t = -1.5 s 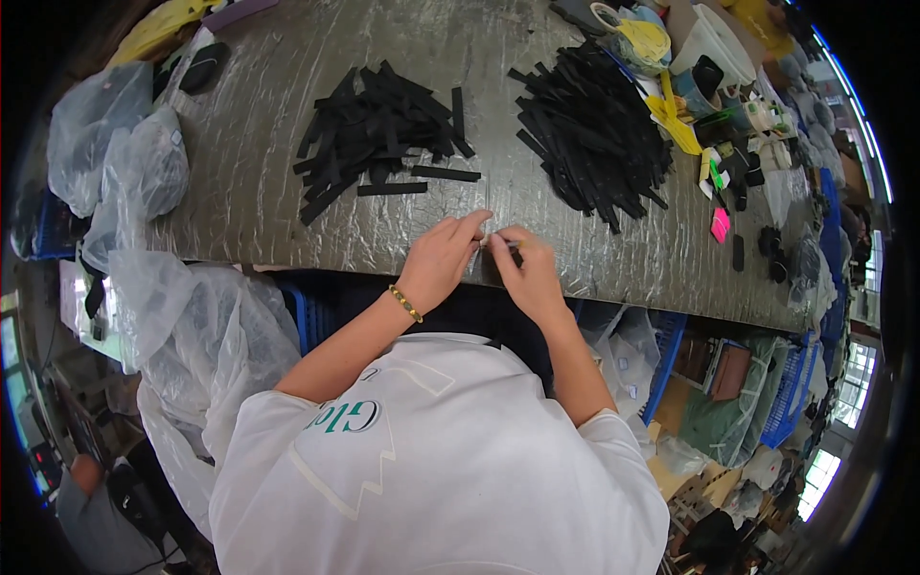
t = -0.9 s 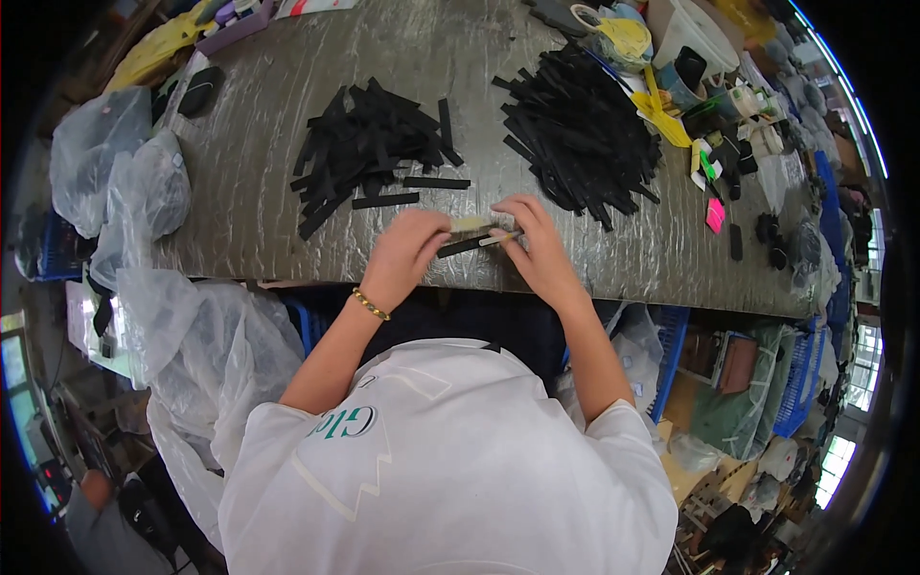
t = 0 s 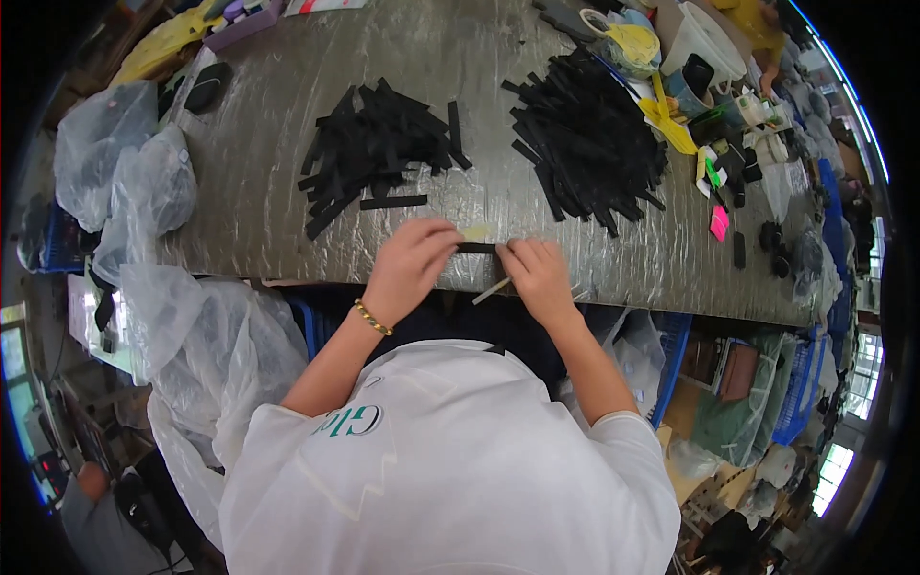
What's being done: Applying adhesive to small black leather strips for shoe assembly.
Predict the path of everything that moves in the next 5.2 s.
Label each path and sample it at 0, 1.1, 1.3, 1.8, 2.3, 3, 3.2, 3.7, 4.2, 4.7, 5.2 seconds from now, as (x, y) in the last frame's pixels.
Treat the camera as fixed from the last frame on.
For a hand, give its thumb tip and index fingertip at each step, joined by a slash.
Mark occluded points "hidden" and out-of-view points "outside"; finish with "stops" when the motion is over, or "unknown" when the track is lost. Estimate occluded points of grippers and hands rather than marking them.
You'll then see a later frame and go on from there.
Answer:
yellowish flat template strip: (463, 234) (482, 255) (483, 255) (484, 254) (474, 254) (479, 245) (463, 249) (443, 231) (389, 216) (470, 255) (468, 255)
thin pale applicator stick: (494, 289) (555, 250) (543, 257) (537, 257) (518, 257) (503, 254) (507, 259) (535, 254) (476, 266) (494, 266) (488, 273)
black leather strip: (474, 249) (486, 259) (493, 259) (495, 257) (484, 260) (482, 255) (474, 255) (532, 211) hidden hidden hidden
black leather strip: (394, 201) (394, 201) (394, 201) (394, 201) (394, 201) (394, 201) (394, 201) (394, 201) (440, 231) (479, 242) (479, 257)
left hand: (447, 249)/(453, 236) (464, 273)/(489, 260) (466, 274)/(492, 261) (468, 272)/(494, 261) (471, 261)/(496, 227) (464, 258)/(477, 238) (441, 251)/(444, 241) (427, 245)/(426, 235) (378, 233)/(382, 217) (451, 276)/(464, 257) (456, 272)/(465, 259)
right hand: (508, 266)/(501, 246) (545, 240)/(540, 245) (524, 250)/(519, 255) (516, 251)/(513, 252) (494, 255)/(492, 254) (505, 260)/(503, 239) (502, 258)/(503, 238) (532, 250)/(537, 228) (470, 262)/(465, 230) (498, 265)/(495, 245) (489, 268)/(486, 252)

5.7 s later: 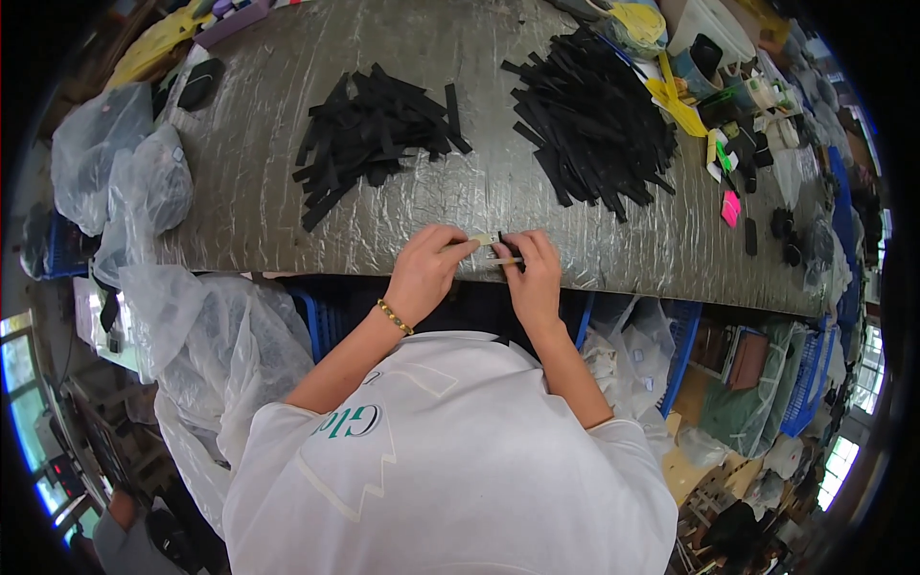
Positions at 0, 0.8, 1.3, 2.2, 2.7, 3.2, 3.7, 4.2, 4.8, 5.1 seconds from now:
yellowish flat template strip: (476, 240) (478, 240) (479, 238) (482, 238) (470, 227) (390, 195) (416, 204) (481, 230) stops
thin pale applicator stick: (503, 262) (542, 244) (534, 240) (515, 238) (506, 233) (510, 197) (489, 251) (508, 254) stops
black leather strip: (496, 241) (490, 244) (492, 240) (487, 242) (474, 239) (527, 173) hidden hidden hidden hidden
black leather strip: hidden hidden hidden hidden hidden hidden (472, 216) (488, 237) (497, 240) (498, 239)
left hand: (456, 260)/(474, 245) (461, 261)/(489, 244) (462, 258)/(492, 244) (468, 246)/(484, 206) (449, 242)/(448, 228) (378, 215)/(372, 205) (400, 223)/(398, 211) (465, 239)/(472, 229) (462, 256)/(479, 242) (455, 258)/(472, 242)
right hand: (498, 252)/(507, 241) (516, 239)/(515, 239) (511, 236)/(512, 236) (502, 243)/(504, 231) (500, 240)/(501, 220) (508, 193)/(519, 173) (508, 235)/(506, 220) (503, 251)/(507, 235) (508, 249)/(515, 242) (510, 246)/(515, 237)

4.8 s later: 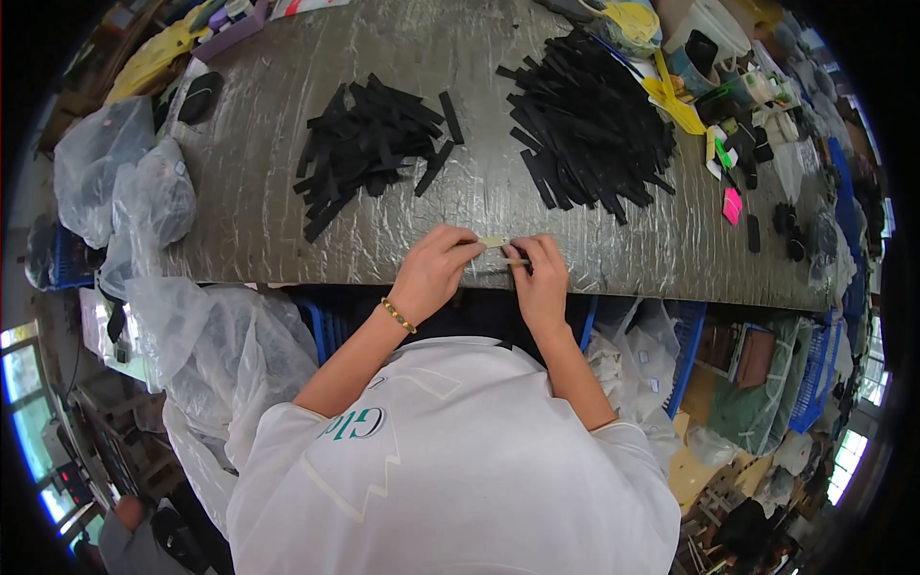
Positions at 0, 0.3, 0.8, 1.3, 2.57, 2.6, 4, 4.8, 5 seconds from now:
yellowish flat template strip: (483, 241) (481, 242) (479, 243) (479, 243) (475, 244) (475, 243) (393, 202) (387, 211) (424, 218)
thin pale applicator stick: (515, 262) (512, 261) (511, 260) (543, 242) (509, 244) (513, 243) (475, 192) (452, 224) (467, 262)
black leather strip: (497, 246) (498, 245) (494, 246) (491, 247) (481, 249) (482, 248) (537, 179) stops
black leather strip: (434, 168) (434, 168) (434, 168) (434, 168) (434, 168) (434, 168) (434, 168) (441, 195) (453, 226)
left hand: (463, 263)/(479, 249) (456, 265)/(472, 249) (455, 265)/(481, 249) (461, 266)/(489, 250) (463, 251)/(484, 207) (463, 251)/(484, 207) (382, 220)/(377, 210) (382, 227)/(377, 216) (413, 234)/(411, 223)
right hand: (508, 254)/(516, 248) (510, 252)/(515, 243) (507, 254)/(510, 244) (519, 239)/(516, 243) (491, 245)/(492, 238) (499, 243)/(499, 234) (487, 197)/(476, 177) (474, 215)/(460, 190) (485, 256)/(478, 229)

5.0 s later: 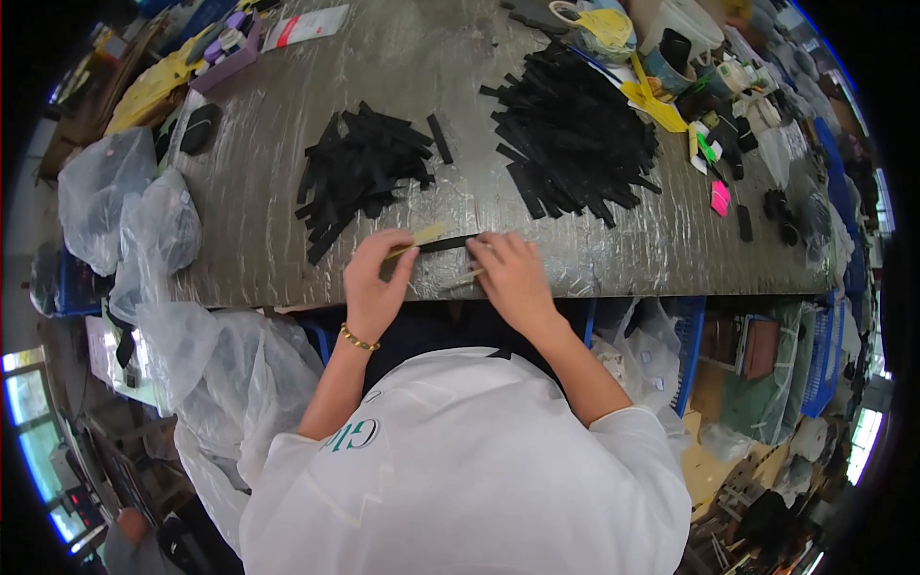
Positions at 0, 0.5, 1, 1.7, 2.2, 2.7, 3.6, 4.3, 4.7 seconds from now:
yellowish flat template strip: (420, 237) (455, 247) (468, 248) (467, 249) (467, 247) (459, 253) (452, 239) (400, 221) (432, 240)
thin pale applicator stick: (464, 277) (475, 264) (492, 268) (522, 241) (518, 242) (499, 249) (484, 243) (432, 163) (487, 297)
black leather strip: (448, 243) (462, 251) (482, 248) (473, 252) (480, 249) (469, 255) (458, 249) (515, 193) (515, 193)
black leather strip: (440, 139) (440, 139) (440, 139) (440, 139) (440, 139) (440, 139) (440, 139) (440, 140) (462, 263)
left hand: (411, 253)/(408, 242) (446, 259)/(448, 249) (448, 270)/(460, 256) (455, 272)/(475, 254) (457, 271)/(476, 252) (458, 259)/(469, 222) (434, 257)/(434, 244) (387, 243)/(383, 233) (417, 256)/(416, 246)
right hand: (481, 271)/(473, 245) (481, 262)/(475, 246) (487, 259)/(494, 248) (512, 234)/(509, 241) (495, 241)/(496, 243) (475, 252)/(477, 249) (482, 252)/(482, 231) (450, 170)/(460, 164) (498, 279)/(494, 261)

